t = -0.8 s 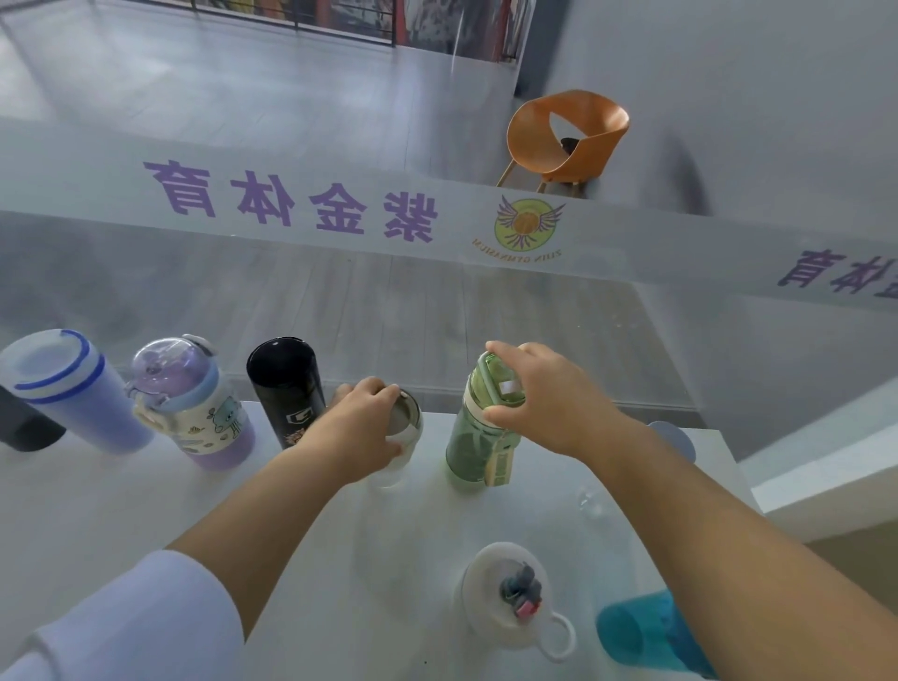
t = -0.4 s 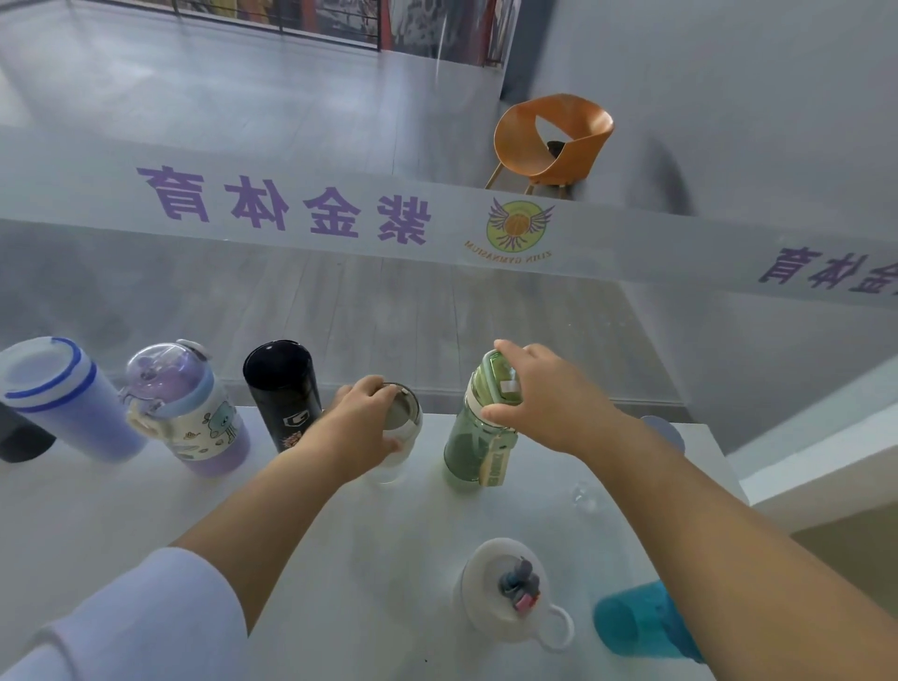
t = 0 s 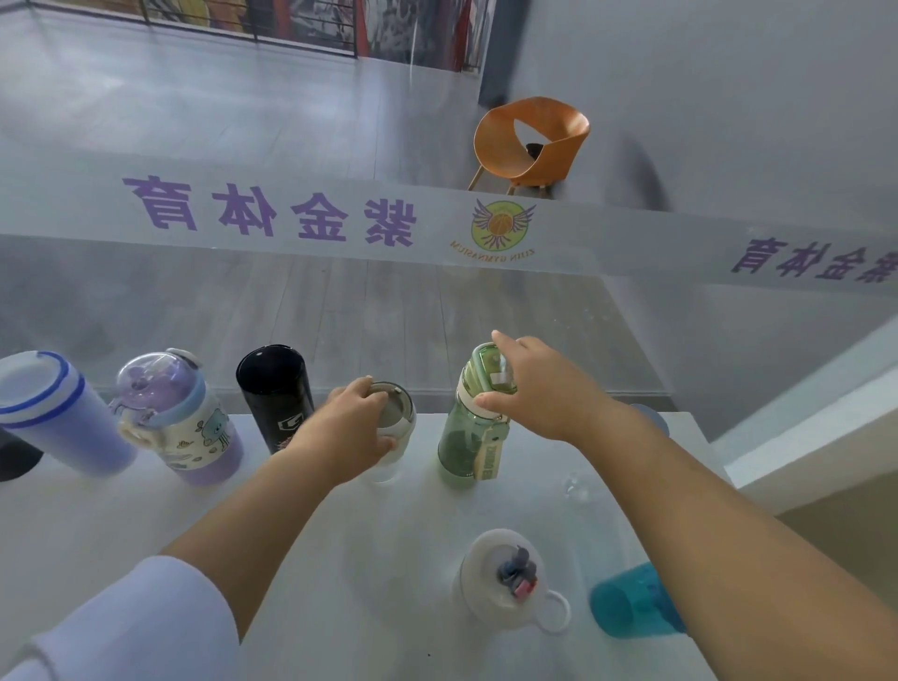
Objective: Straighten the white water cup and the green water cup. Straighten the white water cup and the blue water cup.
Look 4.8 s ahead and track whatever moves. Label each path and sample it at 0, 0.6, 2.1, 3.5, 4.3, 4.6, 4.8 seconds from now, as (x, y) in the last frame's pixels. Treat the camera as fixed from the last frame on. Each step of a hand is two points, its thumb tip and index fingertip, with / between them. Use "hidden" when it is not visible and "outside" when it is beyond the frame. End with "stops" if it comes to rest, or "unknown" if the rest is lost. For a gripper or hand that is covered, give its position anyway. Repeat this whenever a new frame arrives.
white cup with handle and figurine lid: (502, 579) (502, 579) (566, 480) (556, 443) stops
teal blue water bottle: (634, 602) (634, 602) (634, 602) (634, 602) (635, 583) (650, 556) (676, 525)
clear bottle with gray-blue cap: (608, 456) (608, 456) (638, 446) (650, 440) stops
left hand: (396, 435)/(386, 397) (526, 526)/(491, 482) (605, 496)/(570, 465) (587, 484)/(557, 455) (591, 582)/(561, 541) (611, 562)/(580, 525) (630, 550)/(597, 514)
right hand: (476, 390)/(493, 323) (629, 457)/(626, 420) (676, 435)/(666, 393) (714, 431)/(708, 388) (704, 619)/(677, 555) (716, 580)/(701, 530) (743, 539)/(728, 498)

